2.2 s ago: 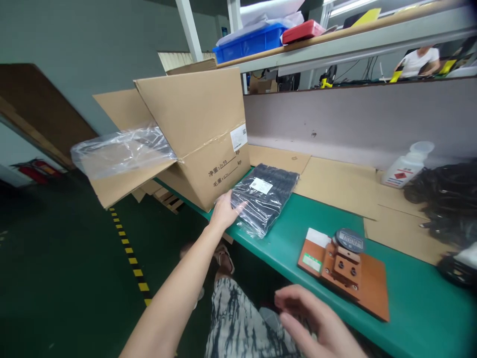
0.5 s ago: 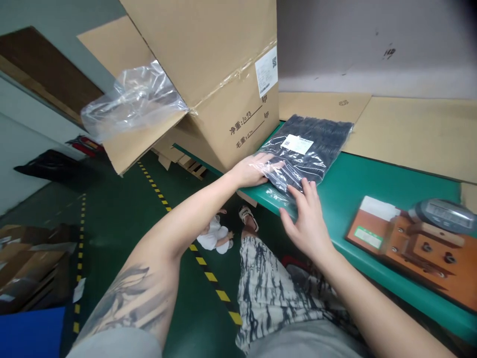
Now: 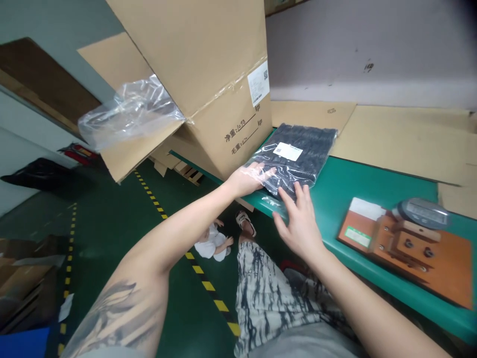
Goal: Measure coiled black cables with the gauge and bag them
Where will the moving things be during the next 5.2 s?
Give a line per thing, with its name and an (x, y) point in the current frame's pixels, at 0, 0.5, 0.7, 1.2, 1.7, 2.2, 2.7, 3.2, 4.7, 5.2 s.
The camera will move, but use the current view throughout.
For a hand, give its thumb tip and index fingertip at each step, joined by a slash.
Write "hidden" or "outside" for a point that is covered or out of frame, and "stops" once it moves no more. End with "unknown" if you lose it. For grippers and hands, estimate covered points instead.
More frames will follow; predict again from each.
clear plastic bag of black cables: (291, 161) (288, 163) (285, 162) (286, 158) (285, 153) (285, 153) (280, 164) (287, 165) (284, 161) (284, 161)
bunch of coiled black cables: hidden hidden hidden (249, 189) (389, 137) (398, 147) (401, 150) stops
bunch of coiled black cables: hidden hidden hidden hidden hidden hidden hidden (296, 191) (261, 244) (395, 160)
left hand: (264, 183)/(274, 169) (266, 187)/(270, 171) (263, 190)/(271, 175) (262, 198)/(265, 174) (418, 151)/(441, 131) (408, 166)/(427, 138) (269, 201)/(267, 188) (302, 208)/(290, 175) (265, 239)/(259, 220) (415, 161)/(384, 142)
right hand: (278, 212)/(280, 189) (275, 197)/(276, 180) (273, 191)/(275, 177) (272, 196)/(277, 179) outside (441, 278)/(440, 259) (295, 212)/(304, 191) (299, 214)/(304, 193) (294, 218)/(304, 193) outside

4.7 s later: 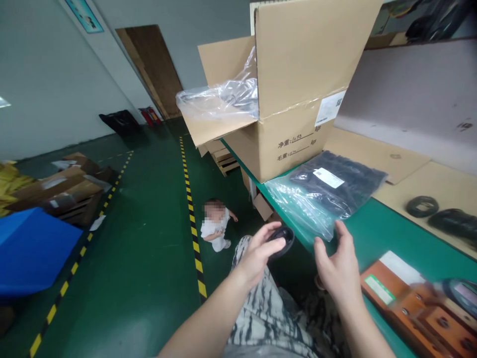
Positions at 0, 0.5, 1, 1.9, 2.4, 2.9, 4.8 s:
bunch of coiled black cables: (278, 242) (448, 222) outside outside outside stops
single coiled black cable: (422, 206) (422, 206) (422, 206) (434, 193) (359, 283) (320, 323) outside
left hand: (286, 238)/(284, 222) outside/(457, 203) outside (458, 193)/(443, 188) (377, 283)/(368, 280) (331, 326)/(330, 311) outside/(366, 351)
right hand: (318, 236)/(337, 219) outside outside outside outside outside/(388, 329) unknown

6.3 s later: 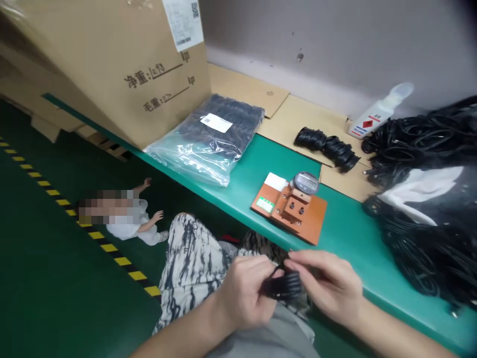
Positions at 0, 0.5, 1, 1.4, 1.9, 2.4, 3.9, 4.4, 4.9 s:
single coiled black cable: (282, 284) (291, 251) (290, 242) (290, 239) (289, 236) (287, 233) (283, 229) stops
left hand: (276, 280)/(269, 298) (284, 245)/(277, 264) (285, 239)/(276, 256) (285, 236)/(275, 253) (284, 236)/(274, 250) (281, 236)/(273, 246) (281, 236)/(274, 248) (280, 232)/(271, 245) (283, 230)/(272, 244)
right hand: (291, 263)/(290, 265) (303, 248)/(289, 231) (301, 242)/(287, 224) (301, 241)/(289, 224) (303, 237)/(288, 226) (302, 236)/(290, 228) (303, 233)/(289, 218) (304, 234)/(290, 225) (304, 233)/(291, 227)

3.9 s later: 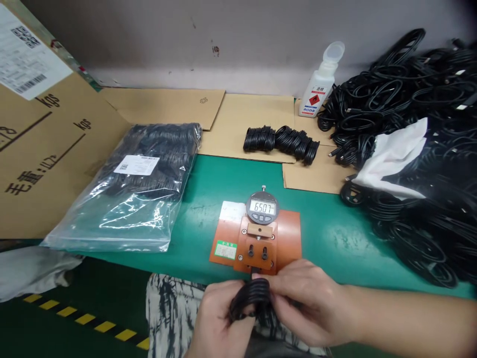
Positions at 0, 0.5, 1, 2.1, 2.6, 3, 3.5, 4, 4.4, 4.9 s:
single coiled black cable: (250, 296) (249, 297) (250, 295) hidden hidden hidden (266, 341) (266, 331) outside (277, 352)
right hand: (276, 298)/(246, 289) (276, 300)/(251, 300) (275, 299)/(253, 304) unknown

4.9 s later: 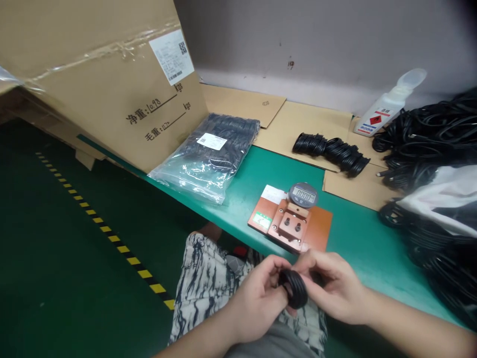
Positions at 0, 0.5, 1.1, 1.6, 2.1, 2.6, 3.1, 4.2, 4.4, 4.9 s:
single coiled black cable: (293, 288) (292, 296) (290, 280) (289, 263) (290, 259) (289, 256) (291, 253) (291, 253) (291, 253) (288, 264)
left hand: (298, 287)/(294, 279) (291, 284)/(293, 305) (271, 274)/(276, 286) (276, 256)/(273, 270) (276, 255)/(274, 268) (276, 253)/(276, 265) (277, 252)/(276, 264) (276, 249)/(276, 263) (276, 249)/(276, 262) (274, 264)/(281, 273)
right hand: (297, 274)/(299, 282) (297, 270)/(305, 276) (304, 275)/(283, 258) (309, 265)/(285, 246) (310, 277)/(285, 244) (316, 260)/(288, 242) (317, 253)/(287, 239) (320, 253)/(289, 244) (321, 253)/(288, 242) (305, 271)/(297, 239)

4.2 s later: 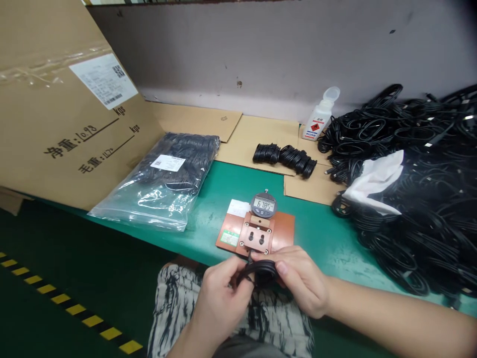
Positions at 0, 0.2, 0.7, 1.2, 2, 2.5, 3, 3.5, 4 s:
single coiled black cable: (258, 273) (258, 274) (257, 286) (260, 292) (256, 273) (257, 267) (258, 268) (258, 268) (256, 277)
left hand: (246, 271)/(248, 286) (246, 271)/(248, 286) (245, 290)/(254, 297) (248, 296)/(258, 304) (245, 276)/(243, 295) (249, 271)/(246, 287) (248, 273)/(246, 288) (248, 271)/(247, 286) (249, 282)/(253, 283)
right hand: (281, 269)/(252, 266) (281, 268)/(251, 264) (270, 293)/(260, 257) (264, 300)/(259, 267) (266, 274)/(267, 264) (268, 268)/(268, 261) (268, 268)/(269, 260) (268, 267)/(269, 261) (267, 275)/(266, 267)

